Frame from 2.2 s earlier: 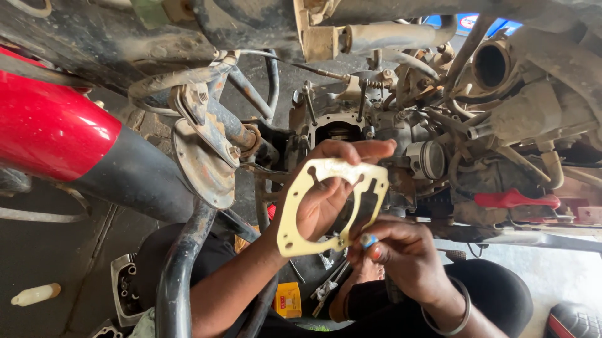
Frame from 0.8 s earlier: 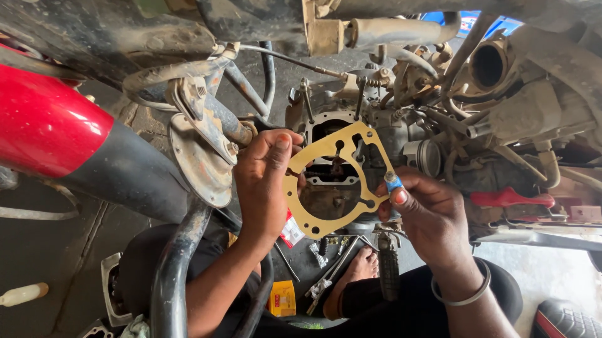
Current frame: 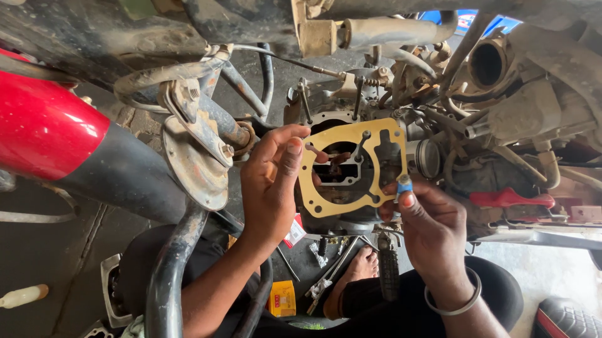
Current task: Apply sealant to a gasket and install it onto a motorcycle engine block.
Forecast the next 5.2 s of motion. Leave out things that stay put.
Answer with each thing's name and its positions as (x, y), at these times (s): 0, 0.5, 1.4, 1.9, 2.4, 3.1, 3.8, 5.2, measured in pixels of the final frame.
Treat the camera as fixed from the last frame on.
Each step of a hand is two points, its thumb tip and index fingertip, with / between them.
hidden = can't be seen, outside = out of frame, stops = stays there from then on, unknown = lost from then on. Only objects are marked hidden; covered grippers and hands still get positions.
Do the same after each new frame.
small blue sealant tube: (404, 187) (383, 193) (372, 221) (364, 216) (352, 190) (367, 193) (365, 202) (369, 213)
thin metal rod: (288, 263) (288, 263) hidden hidden hidden hidden hidden (480, 238)
left hand: (296, 145)/(310, 132) (298, 144)/(307, 132) (383, 237)/(384, 208) (370, 229)/(364, 209) (353, 199)/(353, 179) (370, 203)/(370, 183) (370, 217)/(375, 194) (371, 224)/(369, 199)
right hand: (410, 196)/(394, 185) (384, 203)/(382, 185) (368, 219)/(372, 208) (413, 238)/(412, 217) (332, 308)/(320, 301) (273, 272)/(269, 271) (346, 308)/(340, 305) (414, 219)/(428, 217)

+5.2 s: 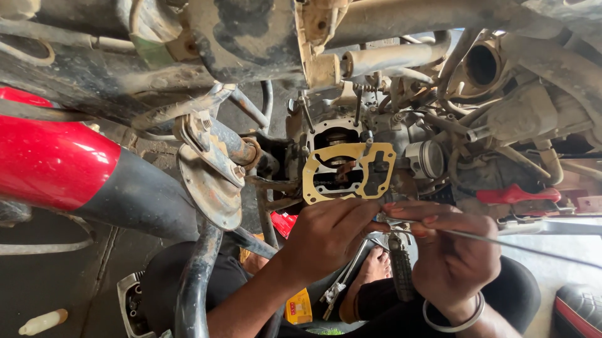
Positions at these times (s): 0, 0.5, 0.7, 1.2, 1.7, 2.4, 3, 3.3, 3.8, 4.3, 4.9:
small blue sealant tube: (378, 218) (375, 216) (378, 224) (376, 229) (375, 229) (375, 230) (375, 229) (376, 231) stops
thin metal rod: (489, 240) (494, 246) (490, 239) (488, 238) (488, 234) (486, 231) (486, 227) (486, 224) (477, 258) (486, 266) (474, 239)
left hand: (381, 228)/(377, 204) (377, 225)/(372, 207) (374, 227)/(371, 214) (381, 238)/(365, 224) (379, 233)/(363, 227) (379, 238)/(363, 230) (363, 231)/(364, 227) (369, 234)/(365, 228) (371, 237)/(366, 232) (378, 241)/(366, 233) (384, 245)/(367, 233)
right hand: (423, 221)/(437, 219) (452, 235)/(472, 223) (443, 234)/(460, 223) (456, 237)/(461, 228) (448, 235)/(453, 229) (447, 233)/(456, 226) (441, 230)/(447, 226) (437, 229)/(443, 225) (439, 248)/(457, 237) (438, 246)/(457, 235) (436, 238)/(456, 232)

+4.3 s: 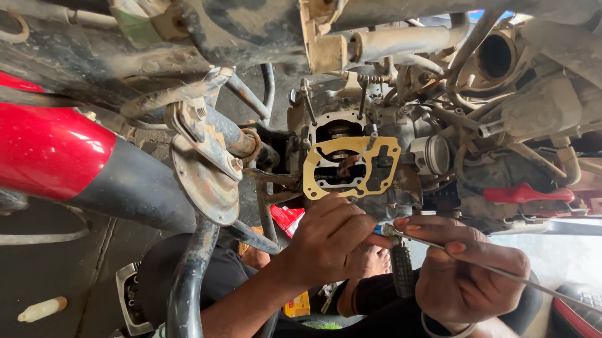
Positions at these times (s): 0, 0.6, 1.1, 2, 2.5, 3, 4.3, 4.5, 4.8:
small blue sealant tube: (381, 229) (378, 233) (388, 236) (384, 230) (390, 245) (387, 243) (389, 252) (391, 254) (388, 249)
thin metal rod: (495, 270) (482, 241) (494, 252) (486, 257) (491, 235) (497, 234) (494, 215) (472, 220) (498, 231)
left hand: (380, 239)/(367, 231) (386, 243)/(368, 231) (386, 252)/(373, 239) (378, 239)/(371, 232) (384, 257)/(372, 246) (373, 246)/(374, 240) (383, 265)/(377, 246) (393, 273)/(382, 256) (384, 259)/(386, 248)
right hand: (444, 248)/(464, 236) (441, 239)/(463, 232) (439, 233)/(447, 236) (430, 237)/(439, 249) (435, 234)/(444, 232) (449, 244)/(463, 235) (452, 236)/(453, 237) (438, 243)/(439, 246) (459, 249)/(459, 248)

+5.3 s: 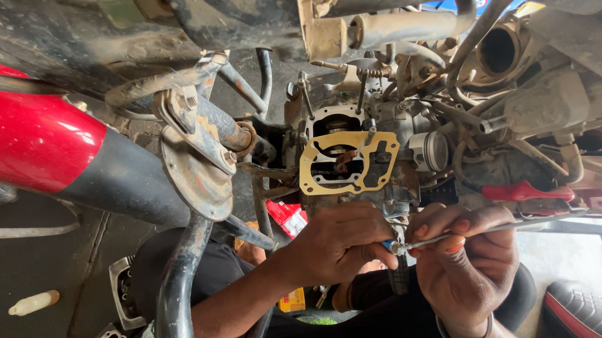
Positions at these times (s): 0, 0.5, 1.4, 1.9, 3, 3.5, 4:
small blue sealant tube: (390, 246) (387, 247) (382, 241) (383, 239) (377, 218) (379, 208) (415, 209)
thin metal rod: (499, 227) (475, 218) (494, 226) (496, 227) (498, 262) hidden hidden
left hand: (389, 267)/(388, 244) (391, 256)/(386, 248) (365, 243)/(371, 238) (373, 250)/(371, 240) (370, 224)/(383, 206) (374, 212)/(393, 203) (395, 228)/(396, 214)
right hand: (458, 240)/(460, 237) (448, 240)/(446, 241) (464, 240)/(463, 235) (458, 239)/(458, 232) (436, 243)/(419, 238) (343, 286)/(339, 278) (419, 216)/(414, 204)

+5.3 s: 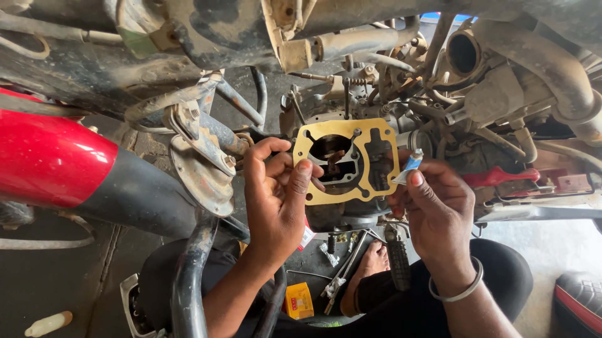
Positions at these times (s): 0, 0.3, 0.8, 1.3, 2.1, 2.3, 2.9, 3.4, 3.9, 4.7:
yellow paper gasket: (345, 161) (348, 156) (340, 193) (331, 205) (342, 205) (350, 213) (352, 218) stops
small blue sealant tube: (409, 166) (404, 167) (394, 180) (378, 192) (404, 199) (398, 201) (399, 202) (398, 203) (395, 204) (390, 212)
left hand: (308, 165)/(293, 145) (304, 168)/(290, 149) (338, 192)/(356, 190) (351, 197)/(360, 192) (355, 201)/(360, 191) (366, 207)/(371, 199) (371, 215)/(373, 205) (371, 215)/(374, 211) (370, 215)/(374, 209) (374, 220)/(377, 207)
right hand: (417, 175)/(406, 160) (413, 173)/(403, 163) (403, 185)/(394, 178) (386, 197)/(377, 191) (400, 200)/(415, 193) (395, 197)/(411, 196) (402, 196)/(414, 199) (401, 198)/(412, 200) (396, 200)/(409, 200) (389, 207)/(403, 207)

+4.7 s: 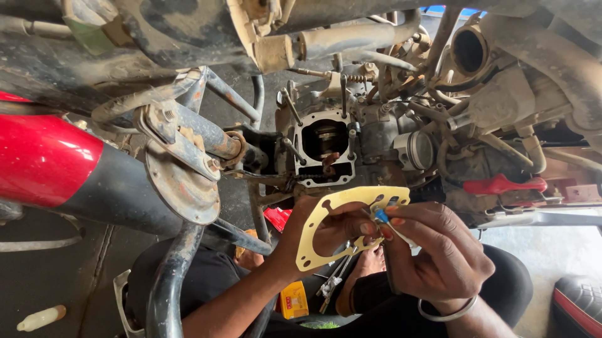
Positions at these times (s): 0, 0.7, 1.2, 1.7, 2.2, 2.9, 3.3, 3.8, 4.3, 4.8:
yellow paper gasket: (350, 225) (349, 218) (346, 216) (340, 213) (336, 210) (337, 213) (339, 215) (337, 214) (332, 212) (328, 207)
small blue sealant tube: (388, 222) (382, 221) (378, 224) (372, 228) (360, 238) (367, 234) (372, 228) (363, 238) stops
left hand: (371, 227)/(375, 212) (364, 219)/(371, 209) (354, 213)/(363, 199) (351, 210)/(358, 195) (350, 207)/(355, 196) (352, 210)/(358, 204) (352, 212)/(364, 202) (350, 210)/(359, 202) (349, 205)/(363, 201) (343, 198)/(357, 195)
right hand: (387, 215)/(402, 216) (382, 217)/(394, 216) (380, 220)/(389, 219) (372, 224)/(381, 222) (358, 234)/(367, 232) (367, 229)/(376, 229) (372, 223)/(384, 224) (363, 236)/(371, 236) stops

